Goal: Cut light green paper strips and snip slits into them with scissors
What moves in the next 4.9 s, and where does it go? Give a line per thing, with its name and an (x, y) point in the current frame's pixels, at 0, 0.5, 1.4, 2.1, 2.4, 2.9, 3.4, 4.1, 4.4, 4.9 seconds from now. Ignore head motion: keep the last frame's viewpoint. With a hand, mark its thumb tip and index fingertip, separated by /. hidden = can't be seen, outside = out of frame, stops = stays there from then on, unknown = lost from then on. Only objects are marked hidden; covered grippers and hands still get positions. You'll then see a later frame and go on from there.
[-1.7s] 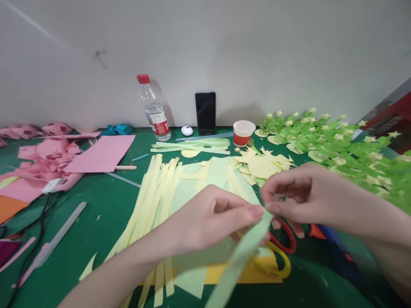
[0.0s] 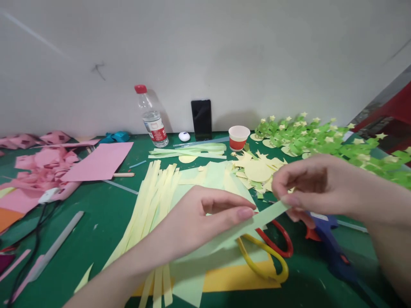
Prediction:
light green paper strip: (222, 239) (206, 276) (220, 212) (158, 229) (165, 221) (226, 185) (245, 206) (233, 196) (240, 198) (242, 208)
left hand: (254, 211)/(261, 215) (244, 223)/(252, 232) (236, 209)/(245, 218) (243, 221)/(245, 228) (242, 223)/(248, 213) (211, 191)/(223, 201) (237, 211)/(241, 210) (219, 211)/(229, 210) (225, 209)/(234, 204) (238, 214)/(242, 216)
right hand: (274, 215)/(291, 211) (253, 220)/(257, 226) (276, 186)/(271, 189) (257, 204)/(253, 223) (260, 199)/(256, 217) (288, 162)/(294, 169) (257, 197)/(251, 213) (281, 166)/(281, 177) (263, 199)/(260, 197) (252, 201)/(246, 212)

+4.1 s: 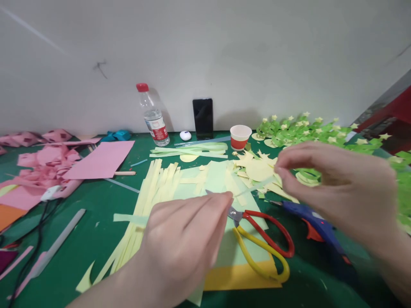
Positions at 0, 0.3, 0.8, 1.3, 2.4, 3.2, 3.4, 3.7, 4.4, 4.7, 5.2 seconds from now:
light green paper strip: (236, 195) (244, 198) (245, 207) (242, 203) (260, 187) (283, 171) (284, 174) (292, 183) (312, 205) (292, 178) (272, 169)
left hand: (222, 210)/(232, 209) (228, 208)/(237, 203) (241, 213)/(245, 215) (227, 199)/(231, 205) (236, 203)/(241, 209) (241, 202)/(250, 229) (241, 204)/(252, 228) (241, 215)/(249, 241) (244, 227)/(243, 256) (232, 224)/(235, 256) (232, 212)/(234, 227)
right hand: (285, 165)/(285, 176) (267, 198)/(264, 196) (255, 200)/(249, 211) (260, 197)/(252, 209) (250, 191)/(250, 199) (278, 157)/(291, 173) (253, 192)/(255, 193) (248, 207)/(251, 212) (256, 210)/(262, 219) (281, 168)/(289, 174) (268, 198)/(255, 193)

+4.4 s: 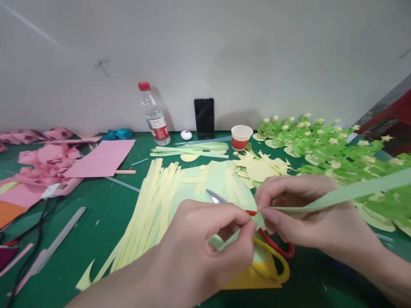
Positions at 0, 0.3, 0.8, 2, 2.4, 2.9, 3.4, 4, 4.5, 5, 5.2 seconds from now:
light green paper strip: (315, 205) (295, 178) (274, 169) (275, 201) (270, 172) (268, 175) (267, 206) (256, 212) (256, 213) (252, 217) (255, 214)
left hand: (245, 227)/(244, 256) (234, 223)/(237, 256) (234, 212)/(235, 226) (221, 211)/(225, 222) (209, 195)/(211, 209) (208, 184)/(208, 176) (240, 209)/(244, 213) (246, 213)/(252, 217) (246, 216)/(250, 224) (248, 216)/(251, 231) (246, 216)/(249, 230)
right hand: (258, 210)/(264, 219) (283, 168)/(291, 174) (270, 199)/(257, 193) (260, 194)/(258, 204) (282, 170)/(288, 179) (284, 179)/(288, 190) (262, 206)/(258, 213) (270, 203)/(262, 221) (271, 202)/(261, 223) (260, 210)/(257, 224) (266, 209)/(267, 224)

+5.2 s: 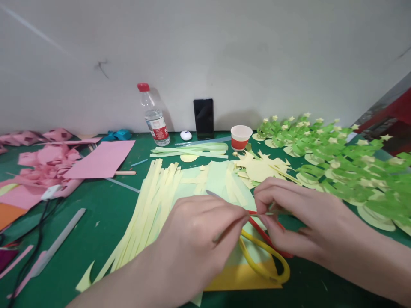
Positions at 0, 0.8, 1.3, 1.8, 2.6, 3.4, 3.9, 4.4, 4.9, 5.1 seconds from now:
light green paper strip: (254, 215) (255, 201) (250, 214) (266, 195) (247, 209) (259, 193) (250, 205) (251, 213) (258, 189) (262, 192)
left hand: (245, 217)/(248, 230) (232, 201)/(239, 212) (246, 216)/(250, 226) (222, 193)/(231, 202) (238, 208)/(244, 217) (210, 178)/(217, 184) (248, 203)/(252, 203) (247, 209)/(249, 217) (210, 173)/(215, 179) (205, 168)/(210, 172)
right hand: (265, 210)/(266, 225) (303, 179)/(288, 172) (259, 215)/(258, 233) (286, 189)/(278, 205) unknown

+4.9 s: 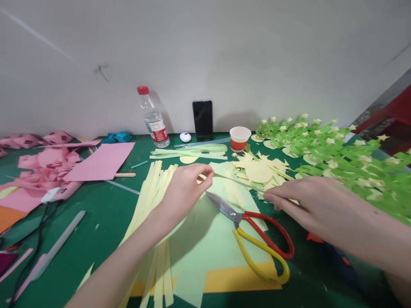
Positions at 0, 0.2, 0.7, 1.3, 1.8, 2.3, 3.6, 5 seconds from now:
light green paper strip: (257, 190) (260, 193) (270, 200) (251, 177) (248, 162) (242, 145) (209, 196) (231, 209)
left hand: (209, 174)/(214, 180) (204, 169)/(209, 173) (238, 203)/(239, 213) (206, 174)/(210, 187) (182, 155)/(182, 169) (179, 158)/(172, 174) (162, 142)/(164, 146) (247, 203)/(241, 207)

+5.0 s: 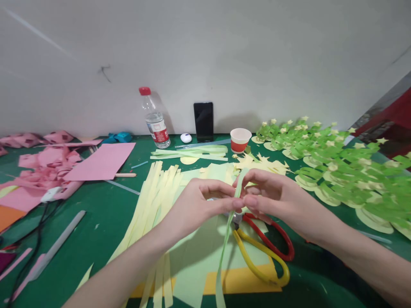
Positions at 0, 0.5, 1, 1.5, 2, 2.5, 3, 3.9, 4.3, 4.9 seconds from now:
light green paper strip: (232, 210) (233, 235) (224, 245) (262, 189) (268, 148) (254, 198) (262, 210) (265, 181) (267, 156) (252, 182)
left hand: (248, 204)/(242, 209) (245, 200)/(243, 224) (249, 212)/(233, 228) (247, 237)/(229, 256) unknown
right hand: (232, 201)/(239, 195) (241, 203)/(249, 200) (244, 200)/(253, 198) (291, 136)/(296, 146) (329, 109)/(328, 123) (256, 211)/(273, 211) (259, 219)/(272, 208) (320, 180)/(330, 191) (341, 134)/(343, 133) (258, 185)/(243, 172)

